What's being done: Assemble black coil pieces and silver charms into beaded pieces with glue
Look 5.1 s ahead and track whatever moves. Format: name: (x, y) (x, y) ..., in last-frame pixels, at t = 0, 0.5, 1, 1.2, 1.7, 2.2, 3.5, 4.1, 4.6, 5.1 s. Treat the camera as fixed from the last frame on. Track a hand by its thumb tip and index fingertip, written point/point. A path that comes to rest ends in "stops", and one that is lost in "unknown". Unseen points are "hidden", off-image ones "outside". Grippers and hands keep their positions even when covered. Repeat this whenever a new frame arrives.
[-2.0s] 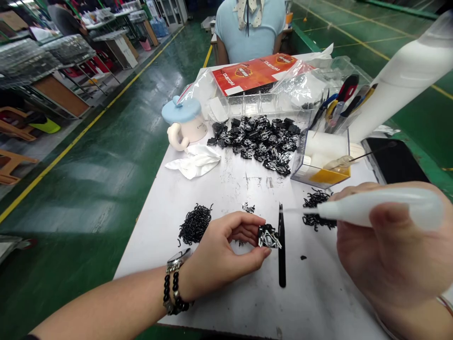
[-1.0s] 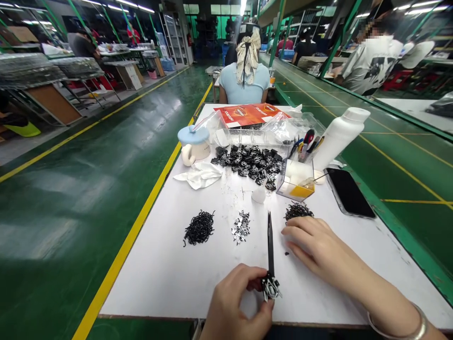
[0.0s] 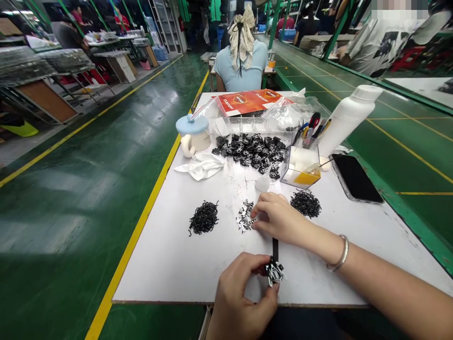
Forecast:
black and silver beaded ornament: (274, 272) (272, 269) (279, 275) (281, 277) stops
small silver charm: hidden (283, 245) (296, 279) (298, 279) (293, 279) (289, 277) hidden hidden hidden hidden
left hand: (266, 285)/(271, 263) (266, 282)/(269, 259) (271, 285)/(279, 261) (272, 287)/(281, 264) (274, 292)/(281, 262) (275, 289)/(283, 264) (273, 290)/(280, 269) (272, 288)/(279, 267) (273, 288)/(278, 266) (276, 290)/(278, 267)
right hand: (254, 224)/(253, 221) (283, 248)/(286, 247) (293, 285)/(301, 281) (294, 282)/(301, 280) (290, 282)/(293, 276) (288, 278)/(289, 278) (294, 284)/(288, 276) (292, 284)/(286, 277) (294, 283)/(287, 280) (297, 282)/(291, 283)

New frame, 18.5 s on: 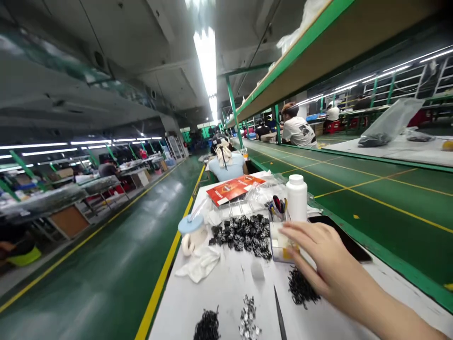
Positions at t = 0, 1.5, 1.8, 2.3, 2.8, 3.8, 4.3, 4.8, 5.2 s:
right hand: (295, 249)/(279, 233) outside outside outside outside outside (235, 315)/(232, 317) (217, 315)/(223, 310) (233, 316)/(230, 315)

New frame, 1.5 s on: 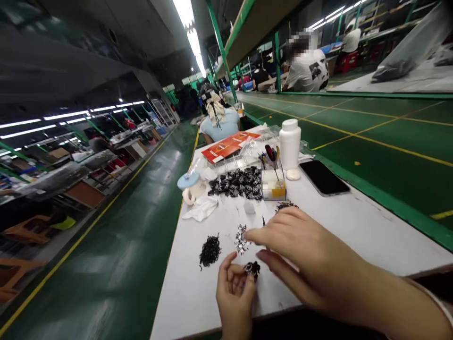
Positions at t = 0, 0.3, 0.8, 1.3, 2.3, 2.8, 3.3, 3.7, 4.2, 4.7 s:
black and silver beaded ornament: (252, 270) (272, 277) (279, 275) (281, 277) (268, 287) (226, 302) (227, 298) (224, 290) (258, 285) (270, 295)
small black coil piece: hidden hidden hidden hidden hidden hidden hidden hidden (273, 266) (273, 280)
left hand: (250, 270)/(234, 253) (266, 273)/(259, 252) (276, 274)/(269, 253) (279, 274)/(273, 256) (268, 293)/(260, 282) (227, 317)/(224, 292) (230, 308)/(224, 291) (227, 294)/(222, 282) (257, 290)/(260, 275) (269, 306)/(271, 282)
right hand: (261, 254)/(247, 256) (283, 285)/(275, 244) (286, 284)/(280, 244) (292, 287)/(285, 248) (275, 288)/(265, 262) (228, 237)/(226, 239) (216, 239)/(221, 237) (223, 235)/(221, 236) (275, 273)/(275, 267) (281, 278)/(276, 279)

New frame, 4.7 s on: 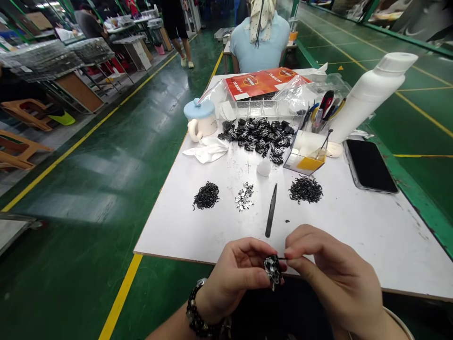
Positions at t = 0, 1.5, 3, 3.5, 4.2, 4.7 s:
black and silver beaded ornament: (273, 270) (288, 308) hidden hidden (269, 254) (273, 257)
left hand: (271, 284)/(275, 255) (285, 330)/(290, 298) unknown
right hand: (291, 258)/(288, 261) (292, 319)/(280, 303) unknown

